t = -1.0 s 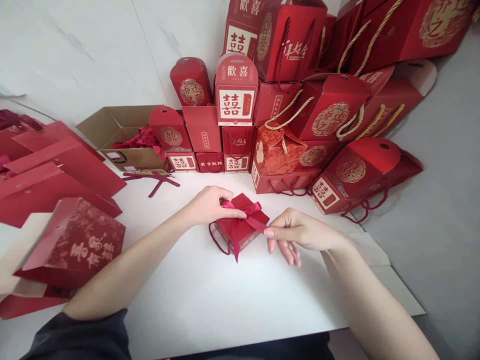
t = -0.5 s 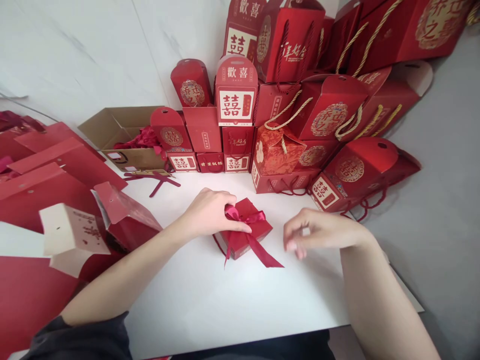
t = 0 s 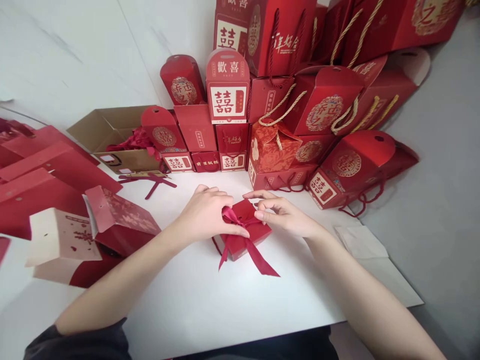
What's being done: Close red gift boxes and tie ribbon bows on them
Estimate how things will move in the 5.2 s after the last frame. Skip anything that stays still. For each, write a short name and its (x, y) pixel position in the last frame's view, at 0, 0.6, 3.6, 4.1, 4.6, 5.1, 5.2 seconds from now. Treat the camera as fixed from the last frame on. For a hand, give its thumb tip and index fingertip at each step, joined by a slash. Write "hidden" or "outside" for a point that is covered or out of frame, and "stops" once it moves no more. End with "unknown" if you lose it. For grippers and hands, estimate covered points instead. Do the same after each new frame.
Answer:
small red gift box with ribbon bow: (241, 230) (243, 229) outside outside outside hidden hidden
red gift box with cream top: (67, 248) (67, 248) (80, 256) (199, 197) (217, 188) stops
red floral-patterned gift box: (124, 223) (124, 223) (128, 229) (219, 191) (243, 186) stops
plain red tapered gift box: hidden hidden hidden outside outside (86, 242) (135, 220)
left hand: (248, 231)/(221, 218) (244, 227)/(218, 216) outside/(69, 226) (173, 205)/(192, 175) (177, 192)/(175, 171) (85, 223)/(70, 215) (135, 205)/(124, 200)
right hand: (255, 214)/(265, 225) (258, 213)/(267, 225) (237, 216)/(236, 210) (218, 209)/(225, 182) (236, 241)/(223, 238) (228, 255)/(208, 256) (227, 256)/(207, 257)

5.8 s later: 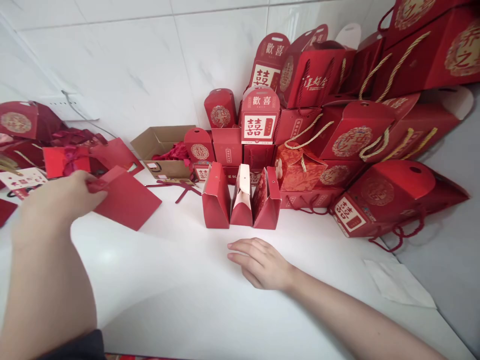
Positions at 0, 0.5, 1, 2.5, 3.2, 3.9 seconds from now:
plain red tapered gift box: (155, 197) (174, 199) (190, 189) stops
open brown cardboard box: (163, 153) (163, 153) (160, 149) (200, 112) (410, 222) outside
bunch of red satin ribbons: (174, 153) (174, 153) (174, 153) (253, 147) (377, 239) (438, 295)
right hand: (246, 262)/(229, 257) (238, 271)/(224, 267) (203, 294)/(194, 291) unknown

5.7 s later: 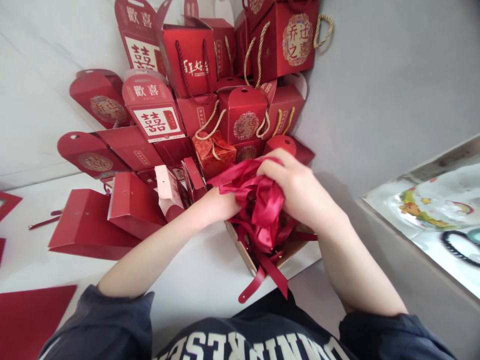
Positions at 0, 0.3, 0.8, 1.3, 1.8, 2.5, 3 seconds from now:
bunch of red satin ribbons: (259, 200) (252, 221) (259, 204) (278, 194) (279, 199) (279, 196) (303, 188)
left hand: (247, 192)/(251, 199) (237, 199)/(248, 202) (252, 183)/(261, 172) (239, 168)/(248, 158) (252, 193)/(250, 200) (265, 214)/(271, 209) (240, 198)/(257, 207)
right hand: (265, 178)/(256, 182) (265, 225)/(253, 218) (275, 187)/(273, 189) (287, 171)/(285, 179) (284, 180)/(285, 183) (282, 182)/(283, 184) (310, 174)/(313, 177)

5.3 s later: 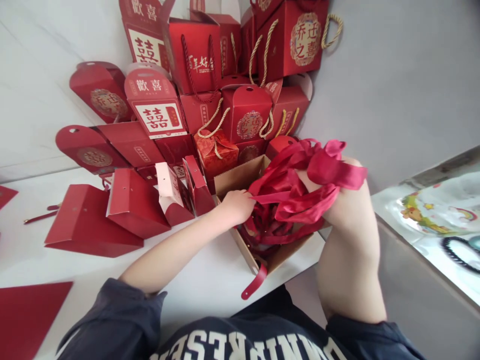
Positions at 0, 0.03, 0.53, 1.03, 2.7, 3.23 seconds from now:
right hand: (305, 178)/(320, 182) (306, 179)/(321, 182) (292, 183)/(288, 164) (308, 185)/(319, 188) (314, 190)/(322, 190) (315, 189)/(325, 187)

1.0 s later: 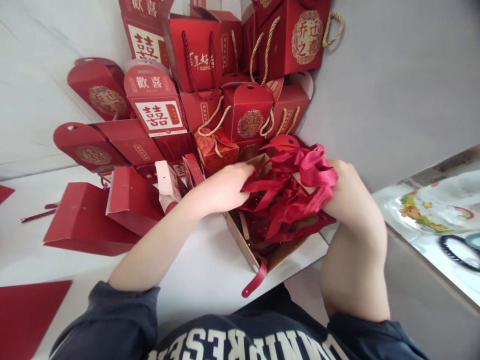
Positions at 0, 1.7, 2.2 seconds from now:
bunch of red satin ribbons: (294, 190) (294, 194) (302, 183)
left hand: (251, 193)/(258, 187) (249, 198)/(254, 201) (218, 184)/(214, 181)

